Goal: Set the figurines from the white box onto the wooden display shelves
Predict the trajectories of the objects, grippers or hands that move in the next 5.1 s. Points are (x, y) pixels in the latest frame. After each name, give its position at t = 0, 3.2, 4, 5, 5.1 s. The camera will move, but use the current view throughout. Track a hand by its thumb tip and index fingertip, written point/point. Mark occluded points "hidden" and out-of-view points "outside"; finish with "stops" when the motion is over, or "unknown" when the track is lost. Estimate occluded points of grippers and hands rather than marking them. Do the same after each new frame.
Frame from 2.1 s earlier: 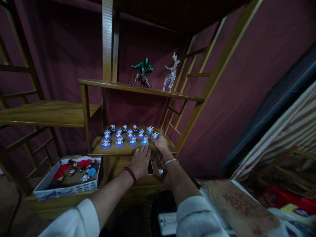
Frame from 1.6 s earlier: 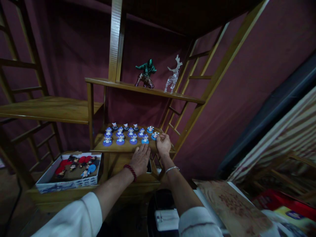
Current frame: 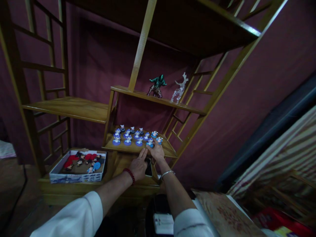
small figurine with dark hair on a light blue base: (94, 167) (91, 162) (88, 163) (94, 159) (94, 158)
left hand: (142, 171)/(145, 167) (87, 168)/(87, 168) (86, 164)/(83, 163) (88, 162)/(86, 164) (87, 162)/(86, 162)
right hand: (148, 146)/(152, 140) (93, 162)/(92, 161) (91, 168)/(89, 165) (92, 163)/(93, 160) (93, 161)/(93, 159)

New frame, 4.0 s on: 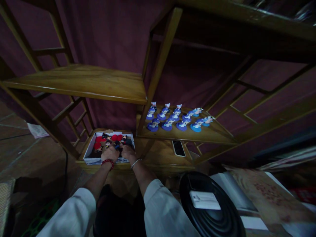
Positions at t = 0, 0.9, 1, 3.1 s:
small figurine with dark hair on a light blue base: (118, 147) (123, 144) (123, 143) (127, 161)
right hand: (121, 152)/(118, 149) (122, 148)/(122, 144) (123, 146)/(122, 143) (127, 161)/(127, 160)

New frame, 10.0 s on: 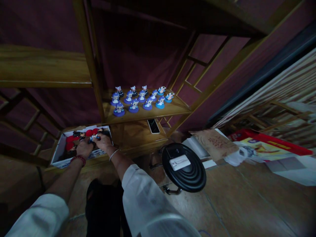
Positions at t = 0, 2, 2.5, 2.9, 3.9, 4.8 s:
small figurine with dark hair on a light blue base: (95, 138) (96, 136) (97, 136) (96, 132) stops
left hand: (92, 143)/(92, 141) (93, 140)/(94, 132) (95, 139)/(94, 133) (94, 135)/(94, 131) stops
right hand: (93, 139)/(95, 137) (97, 137)/(96, 134) (99, 134)/(98, 130) (98, 132)/(98, 128) (101, 131)/(102, 127) (100, 132)/(101, 127)

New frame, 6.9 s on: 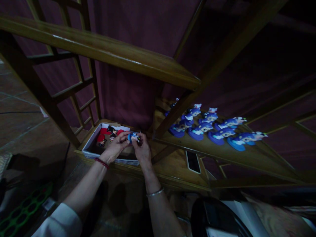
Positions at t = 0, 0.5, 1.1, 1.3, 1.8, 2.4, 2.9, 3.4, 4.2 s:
right hand: (134, 139)/(135, 136) (135, 139)/(136, 135) (135, 140)/(135, 136) (134, 141)/(134, 137) (133, 142)/(131, 137) (134, 140)/(135, 135) (134, 140)/(134, 135) (134, 140)/(134, 134) (132, 141)/(138, 129)

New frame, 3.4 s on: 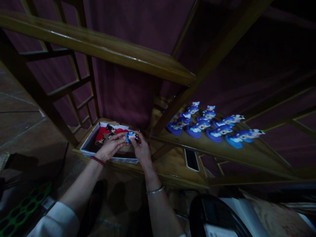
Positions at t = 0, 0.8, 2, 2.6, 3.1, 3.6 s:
small figurine with dark hair on a light blue base: (131, 136) (131, 135) (166, 223) outside outside outside
left hand: (127, 138)/(129, 134) (127, 138)/(128, 131) outside/(160, 219) outside outside outside
right hand: (132, 139)/(132, 133) (130, 139)/(136, 127) (169, 235)/(166, 206) outside outside outside/(303, 233)

